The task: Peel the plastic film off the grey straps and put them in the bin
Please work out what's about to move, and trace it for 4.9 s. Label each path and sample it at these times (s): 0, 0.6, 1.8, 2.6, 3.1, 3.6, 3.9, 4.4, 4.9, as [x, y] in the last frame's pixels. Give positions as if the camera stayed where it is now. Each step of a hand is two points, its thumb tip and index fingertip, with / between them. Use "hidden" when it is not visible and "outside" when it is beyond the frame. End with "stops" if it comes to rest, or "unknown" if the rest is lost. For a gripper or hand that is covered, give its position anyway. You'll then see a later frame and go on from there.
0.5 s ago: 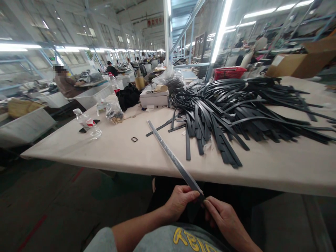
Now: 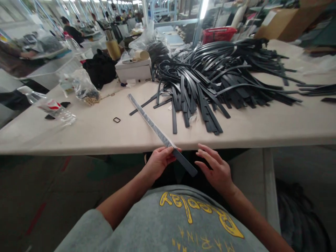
dark grey strap: [163, 139] [160, 134] [211, 171] outside [299, 224] hidden hidden hidden hidden
clear plastic sleeve: [151, 124] [156, 129] [202, 176] outside hidden hidden hidden hidden hidden
clear plastic sleeve: [194, 120] [194, 120] [194, 120] [194, 120] [194, 120] [194, 120] [194, 120] [200, 118] [199, 136]
left hand: [174, 147]/[178, 150] [170, 141]/[177, 145] [221, 156]/[221, 151] [207, 172]/[206, 167] [200, 181]/[201, 175] [205, 183]/[208, 176] [203, 176]/[207, 172] [197, 153]/[200, 157] [203, 148]/[204, 150]
right hand: [199, 159]/[195, 151] [191, 158]/[181, 156] [237, 137]/[221, 135] outside [299, 204]/[290, 205] unknown

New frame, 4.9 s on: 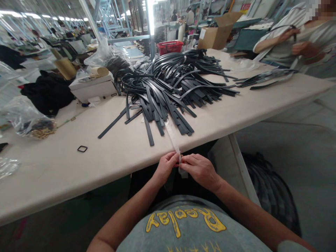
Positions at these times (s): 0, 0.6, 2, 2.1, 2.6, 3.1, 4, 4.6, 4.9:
clear plastic sleeve: [174, 142] [173, 148] [54, 115] [43, 112] [111, 120] [129, 122] [117, 126] [123, 127] [126, 128]
dark grey strap: hidden hidden [173, 111] [173, 111] [183, 114] [190, 166] [161, 160] [166, 169] [167, 169]
dark grey strap: hidden hidden [175, 111] [175, 111] [185, 114] [191, 163] [156, 153] [160, 162] [161, 160]
left hand: [180, 154]/[182, 154] [180, 167]/[181, 166] unknown
right hand: [182, 166]/[180, 167] [171, 153]/[172, 158] [175, 120]/[180, 115] [175, 119]/[179, 118] [184, 118]/[183, 125] [216, 188]/[217, 195] [155, 153]/[153, 161] [161, 168]/[164, 178] [162, 168]/[166, 177]

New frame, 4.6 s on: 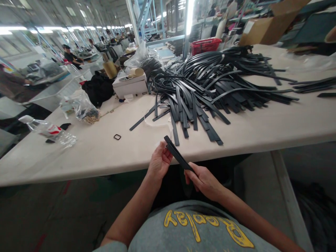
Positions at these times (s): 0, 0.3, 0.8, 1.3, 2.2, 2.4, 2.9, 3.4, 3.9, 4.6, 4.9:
clear plastic sleeve: [155, 124] [157, 125] [160, 126] [165, 128] [160, 148] [166, 149] [162, 150] [160, 146] [160, 146] [160, 144] [178, 171]
dark grey strap: [192, 172] [193, 172] [193, 171] [207, 183] [203, 183] [188, 170] [176, 162] [171, 156] [171, 156] [169, 152] [187, 181]
dark grey strap: [186, 163] [187, 162] [187, 163] [204, 172] [217, 181] [197, 169] [192, 166] [195, 167] [197, 168] [191, 179] [218, 178]
left hand: [163, 140]/[165, 142] [164, 142]/[166, 144] [171, 147]/[171, 149] [181, 161]/[181, 162] [198, 177]/[198, 177] [199, 177]/[200, 176] [192, 171]/[193, 170] [190, 169]/[192, 170] [191, 171]/[192, 171] [188, 171]/[190, 170] [143, 131]/[148, 129]
right hand: [185, 170]/[188, 180] [187, 170]/[189, 179] [186, 170]/[189, 177] [206, 183]/[209, 191] [223, 197]/[224, 202] [204, 185]/[205, 188] [198, 180]/[199, 183] unknown

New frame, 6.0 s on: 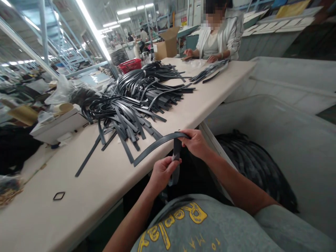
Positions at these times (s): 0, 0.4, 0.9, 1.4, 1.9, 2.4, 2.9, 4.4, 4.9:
clear plastic sleeve: [174, 178] [203, 192] hidden hidden hidden hidden hidden hidden hidden
dark grey strap: [175, 175] [206, 192] [235, 142] hidden hidden hidden hidden hidden hidden
dark grey strap: [165, 139] [219, 114] [258, 113] [281, 222] [166, 168] [150, 176] [162, 173] [132, 160] [135, 162]
clear plastic sleeve: hidden hidden hidden hidden hidden hidden [118, 137] [136, 174] [137, 173]
left hand: [179, 161]/[181, 162] [187, 173]/[188, 165] [160, 167]/[161, 164] [169, 173]/[167, 167] [151, 164]/[158, 154] [133, 171]/[141, 165] [122, 139]/[122, 138] [141, 180]/[145, 181] [141, 174]/[147, 181]
right hand: [176, 135]/[175, 138] [233, 115]/[226, 119] [249, 123]/[245, 127] [262, 172]/[260, 175] unknown

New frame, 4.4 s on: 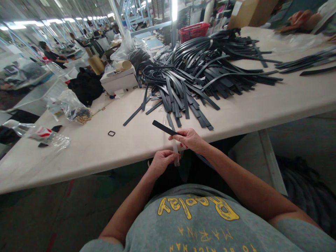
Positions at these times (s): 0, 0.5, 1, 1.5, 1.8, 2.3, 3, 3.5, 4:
dark grey strap: [176, 134] [178, 137] [180, 137] [182, 136] [181, 136] [182, 134] [223, 158] [221, 167] [221, 166]
clear plastic sleeve: [175, 147] [176, 147] [176, 146] [184, 148] [182, 148] [184, 147] [176, 128] [181, 127] [181, 128]
left hand: [179, 155]/[179, 157] [182, 150]/[181, 157] [178, 143]/[182, 148] [192, 163]/[190, 159] [190, 159]/[188, 159] [193, 162]/[193, 161] [189, 139]/[190, 141] [196, 139]/[197, 141] [195, 138]/[195, 142]
right hand: [172, 136]/[170, 139] [173, 138]/[171, 141] [176, 138]/[172, 141] [177, 137]/[174, 140] [176, 137]/[173, 139] [177, 135]/[175, 137] [224, 157]/[219, 165] [222, 166]/[218, 174] [220, 166]/[218, 175]

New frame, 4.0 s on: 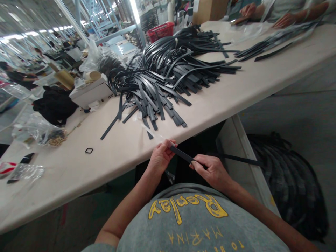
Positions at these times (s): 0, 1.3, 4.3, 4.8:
dark grey strap: [194, 162] [191, 160] [175, 158] [175, 155]
clear plastic sleeve: [153, 132] [155, 136] [160, 150] [161, 145]
left hand: [168, 139]/[170, 142] [170, 142]/[172, 145] [199, 174]/[201, 166] [205, 177]/[212, 179]
right hand: [193, 162]/[193, 170] [188, 159]/[188, 168] [209, 179]/[204, 166] [215, 183]/[204, 179]

